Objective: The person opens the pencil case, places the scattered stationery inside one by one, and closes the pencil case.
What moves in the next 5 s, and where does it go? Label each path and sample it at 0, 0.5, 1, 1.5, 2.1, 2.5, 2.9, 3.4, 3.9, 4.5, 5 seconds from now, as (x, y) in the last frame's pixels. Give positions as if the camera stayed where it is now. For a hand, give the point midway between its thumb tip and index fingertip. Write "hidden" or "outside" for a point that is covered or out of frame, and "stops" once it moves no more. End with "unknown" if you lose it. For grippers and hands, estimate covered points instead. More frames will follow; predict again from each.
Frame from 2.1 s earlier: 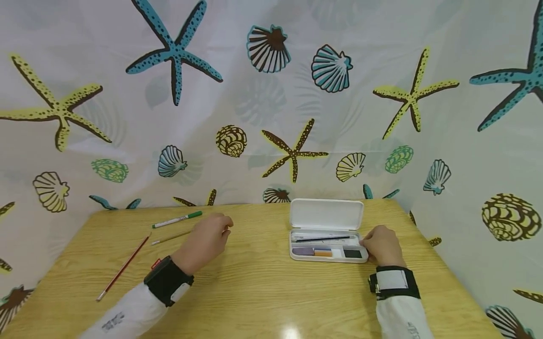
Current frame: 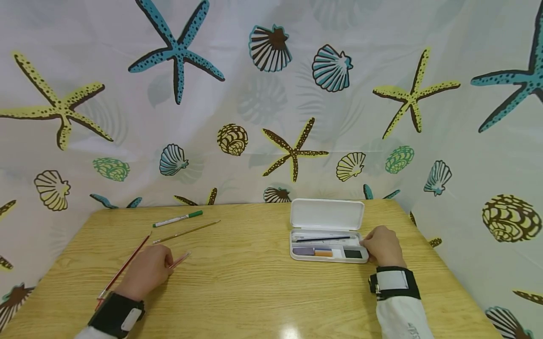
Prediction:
red and clear pen: (172, 266) (174, 261) (190, 249) (231, 235) (285, 227) (310, 229) (325, 227) (335, 229) (336, 238) stops
left hand: (180, 264) (180, 259) (194, 248) (230, 234) (278, 227) (302, 226) (314, 227) (323, 227) (325, 234) (327, 236) (327, 240)

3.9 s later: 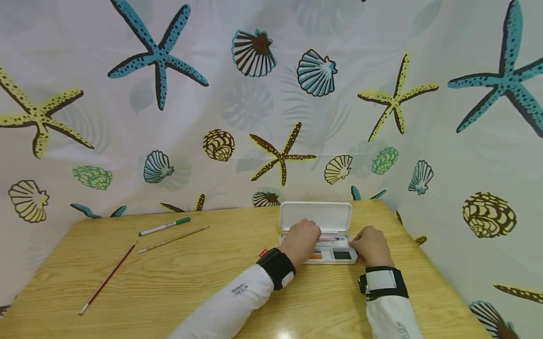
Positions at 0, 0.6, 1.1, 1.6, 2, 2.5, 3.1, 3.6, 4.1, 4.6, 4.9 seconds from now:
red and clear pen: (324, 242) (323, 244) (323, 245) (310, 244) stops
left hand: (315, 239) (317, 241) (317, 244) (315, 241) (298, 226) (258, 217) (194, 209) (167, 206) (164, 210) (167, 216) (174, 225)

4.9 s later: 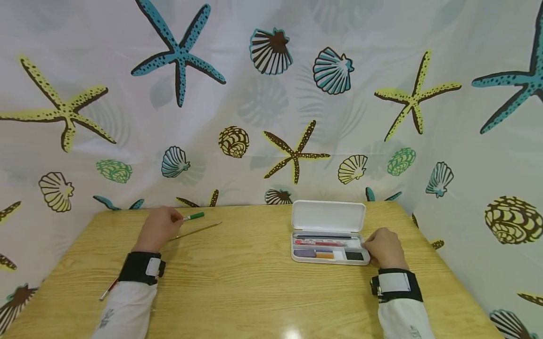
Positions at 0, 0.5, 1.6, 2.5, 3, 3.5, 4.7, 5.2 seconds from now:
yellow pencil: (189, 234) (189, 234) (196, 237) (199, 228) (223, 227) (265, 222) (323, 224) (333, 238)
left hand: (189, 219) (192, 228) (197, 235) (200, 229) (225, 225) (264, 221) (316, 220) (324, 234)

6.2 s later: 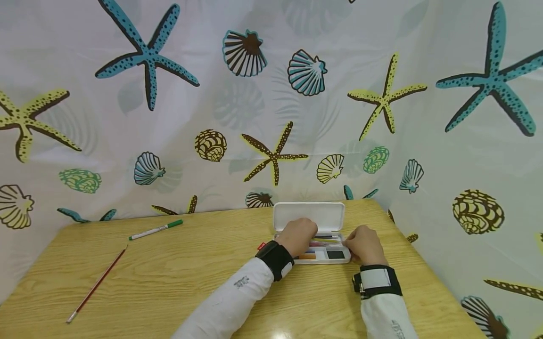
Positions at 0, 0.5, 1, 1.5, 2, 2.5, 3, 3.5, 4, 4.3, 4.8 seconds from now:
left hand: (310, 236) (308, 237) (310, 233) (308, 220) (282, 203) (244, 197) (196, 196) (175, 206) (171, 222) (171, 223) (172, 228)

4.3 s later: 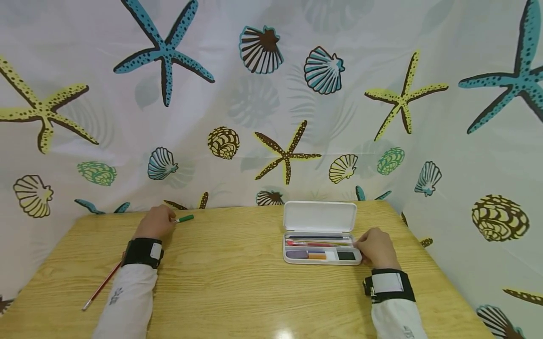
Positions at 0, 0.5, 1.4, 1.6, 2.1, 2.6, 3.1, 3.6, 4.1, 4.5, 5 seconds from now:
white marker with green cap: (176, 221) (176, 224) (177, 225) (179, 222) (193, 205) (209, 200) (235, 206) (270, 206) (302, 218) (316, 226) (317, 238)
left hand: (183, 219) (183, 223) (183, 223) (185, 220) (196, 205) (213, 201) (239, 205) (270, 207) (301, 215) (315, 224) (315, 233)

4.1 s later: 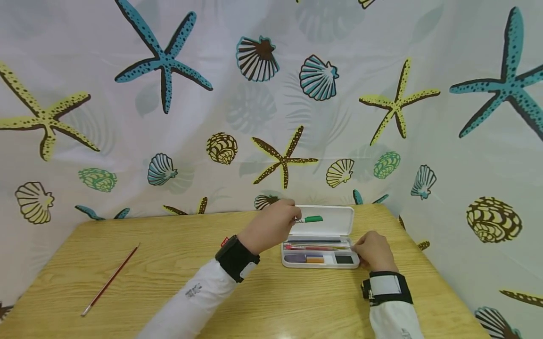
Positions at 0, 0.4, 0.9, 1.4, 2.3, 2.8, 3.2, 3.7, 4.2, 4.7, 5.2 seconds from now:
white marker with green cap: (299, 220) (313, 229) (314, 241) (313, 243) stops
left hand: (298, 219) (312, 227) (313, 236) (309, 240) (311, 242) (310, 237) (304, 223) (272, 213) (228, 204) (187, 194) (136, 202)

